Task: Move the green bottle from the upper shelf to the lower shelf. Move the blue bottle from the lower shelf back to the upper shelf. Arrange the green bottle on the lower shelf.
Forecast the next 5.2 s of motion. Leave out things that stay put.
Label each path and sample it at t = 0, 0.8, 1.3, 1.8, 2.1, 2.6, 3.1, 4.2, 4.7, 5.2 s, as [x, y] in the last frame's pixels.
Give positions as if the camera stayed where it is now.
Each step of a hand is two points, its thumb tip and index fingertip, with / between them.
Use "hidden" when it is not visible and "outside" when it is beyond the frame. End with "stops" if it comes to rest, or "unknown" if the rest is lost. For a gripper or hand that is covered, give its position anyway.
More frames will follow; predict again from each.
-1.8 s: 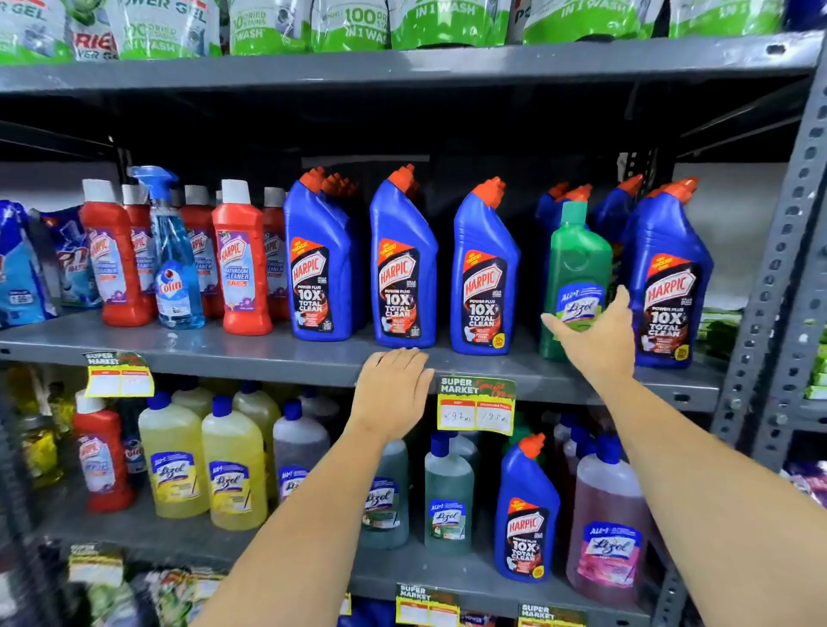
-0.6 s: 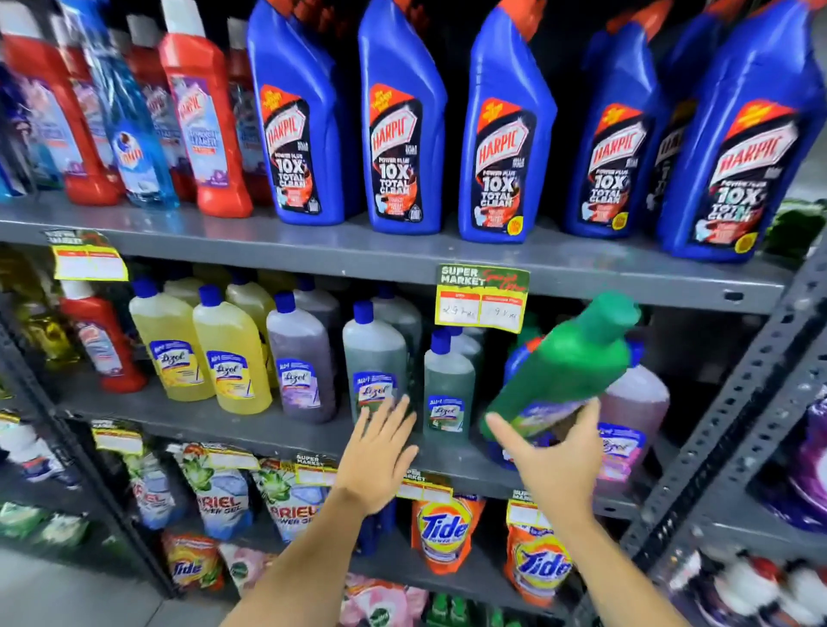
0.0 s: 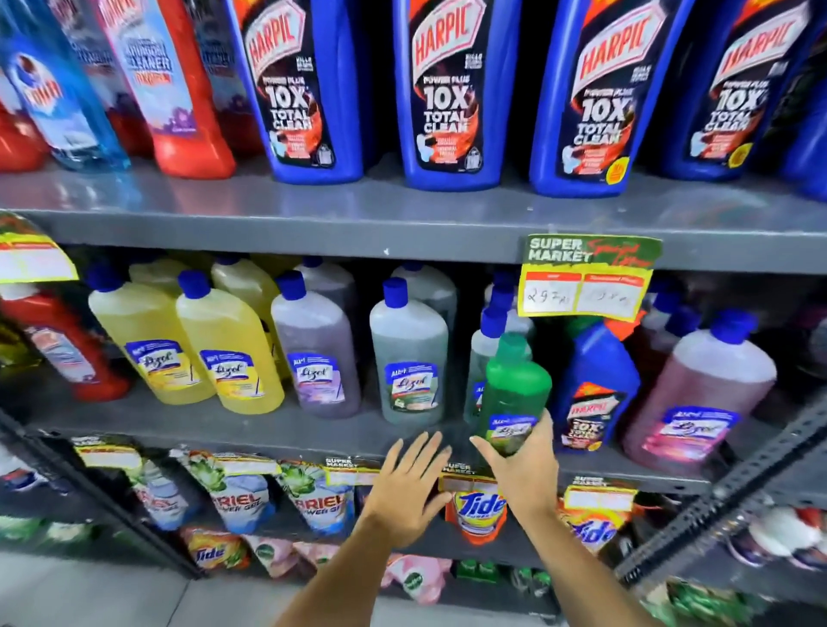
green Lizol bottle: [513, 398] [518, 412] [518, 412] [518, 412] [518, 412] [518, 412] [518, 412] [515, 400] [539, 395] [601, 395]
blue Harpic toilet cleaner bottle: [596, 388] [597, 388] outside outside outside outside outside outside stops
left hand: [449, 492]/[444, 453] [446, 487]/[445, 446] [514, 344]/[521, 284] [516, 244]/[508, 223] [542, 214]/[527, 199] [516, 228]/[502, 211] [516, 228]/[502, 213] [452, 447]/[451, 403] [448, 485]/[441, 439] [450, 485]/[441, 438]
right hand: [473, 439]/[528, 409] [548, 403]/[618, 398] [653, 430]/[736, 373] [761, 94]/outside [759, 73]/outside [660, 162]/[796, 119] [663, 162]/[798, 110] [481, 410]/[548, 369] [493, 412]/[561, 393] [553, 412]/[622, 386]

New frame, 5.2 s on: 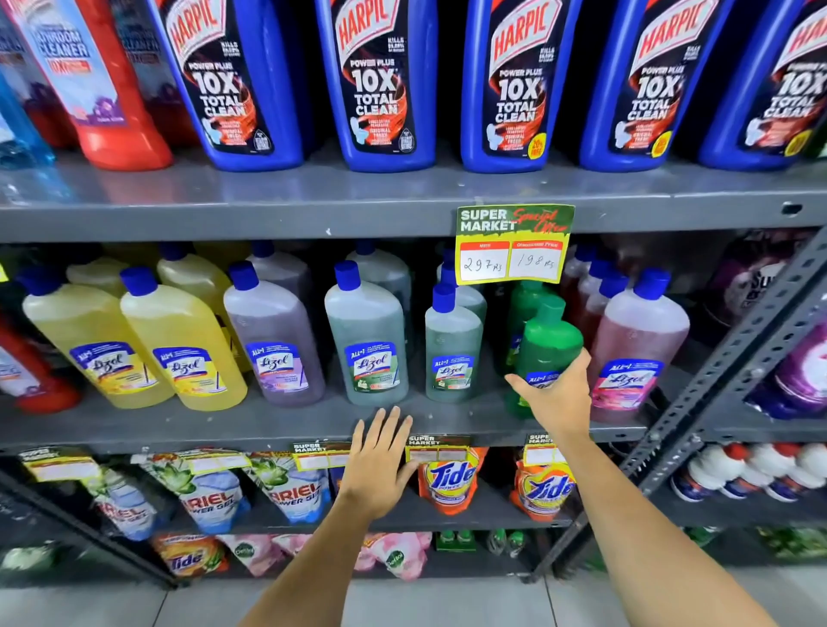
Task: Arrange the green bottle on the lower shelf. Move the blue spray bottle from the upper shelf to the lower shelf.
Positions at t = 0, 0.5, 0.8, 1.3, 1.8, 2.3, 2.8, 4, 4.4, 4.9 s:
green Lizol bottle: [545, 356] [541, 349] [541, 349] [548, 375] hidden hidden hidden hidden hidden hidden
blue Colin spray bottle: [14, 124] [14, 124] [14, 124] [14, 124] [14, 124] [14, 124] outside outside [38, 364] [71, 360]
left hand: [417, 455]/[406, 413] [419, 454]/[405, 419] [415, 455]/[402, 413] [216, 399]/[184, 350] outside outside outside outside [10, 471]/[25, 426] [9, 473]/[23, 427]
right hand: [506, 377]/[565, 348] [501, 369]/[559, 344] [501, 387]/[564, 361] [342, 340]/[365, 273] outside outside outside outside [45, 418]/[52, 380] [72, 412]/[113, 372]

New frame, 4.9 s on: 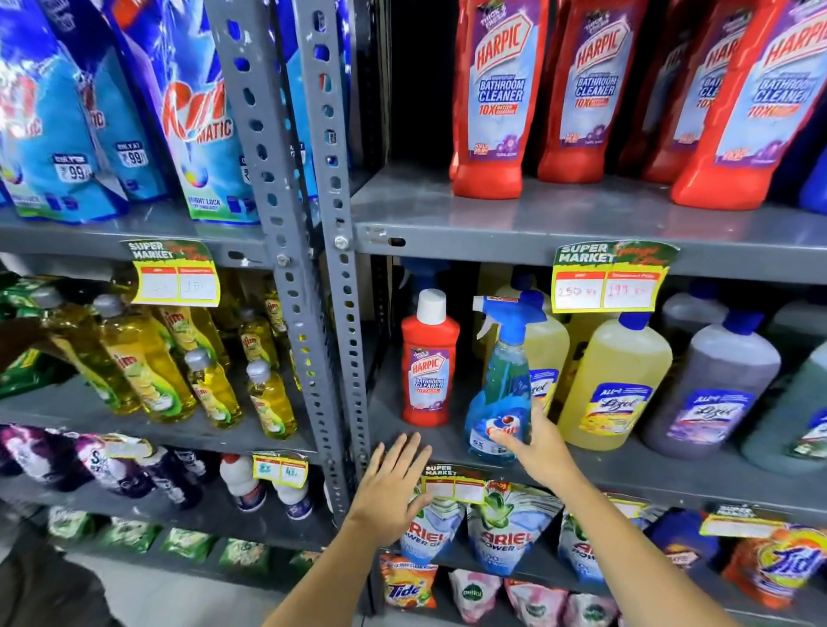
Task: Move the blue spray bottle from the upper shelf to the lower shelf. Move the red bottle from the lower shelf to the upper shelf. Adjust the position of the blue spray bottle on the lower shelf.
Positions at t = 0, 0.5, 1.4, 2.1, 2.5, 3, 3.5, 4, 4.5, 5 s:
red Harpic bathroom cleaner bottle: [428, 363] [428, 363] [442, 349] [635, 55] [633, 65] [620, 69] [621, 71] [620, 78] stops
left hand: [432, 487]/[428, 440] [431, 486]/[427, 440] [432, 490]/[425, 439] [480, 244]/[469, 214] [480, 243]/[470, 213] [481, 242]/[470, 212] [484, 240]/[472, 213] [481, 246]/[471, 210] [439, 427]/[433, 383] [434, 494]/[422, 457]
right hand: [490, 435]/[509, 397] [466, 405]/[471, 389] [431, 372]/[449, 346] [627, 76]/[649, 49] [563, 212]/[626, 141] [568, 189]/[618, 134] [578, 192]/[610, 127] [595, 151]/[628, 129] [590, 348]/[589, 353] [495, 437]/[516, 413]

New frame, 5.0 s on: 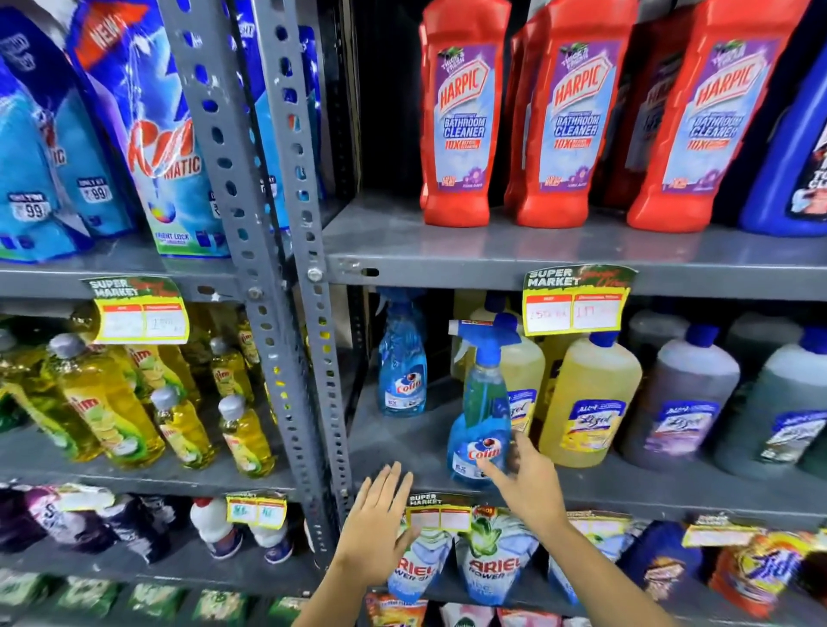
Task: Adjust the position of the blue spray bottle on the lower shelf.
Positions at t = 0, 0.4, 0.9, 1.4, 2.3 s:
blue Colin spray bottle: [481, 411] [434, 399] [412, 390] [395, 386] [396, 388]
left hand: [419, 525]/[405, 487] [420, 520]/[409, 467] [419, 523]/[406, 469] [415, 535]/[403, 483] [418, 525]/[406, 470]
right hand: [478, 461]/[497, 435] [440, 453]/[458, 424] [413, 427]/[434, 381] [393, 418]/[402, 380] [393, 418]/[409, 377]

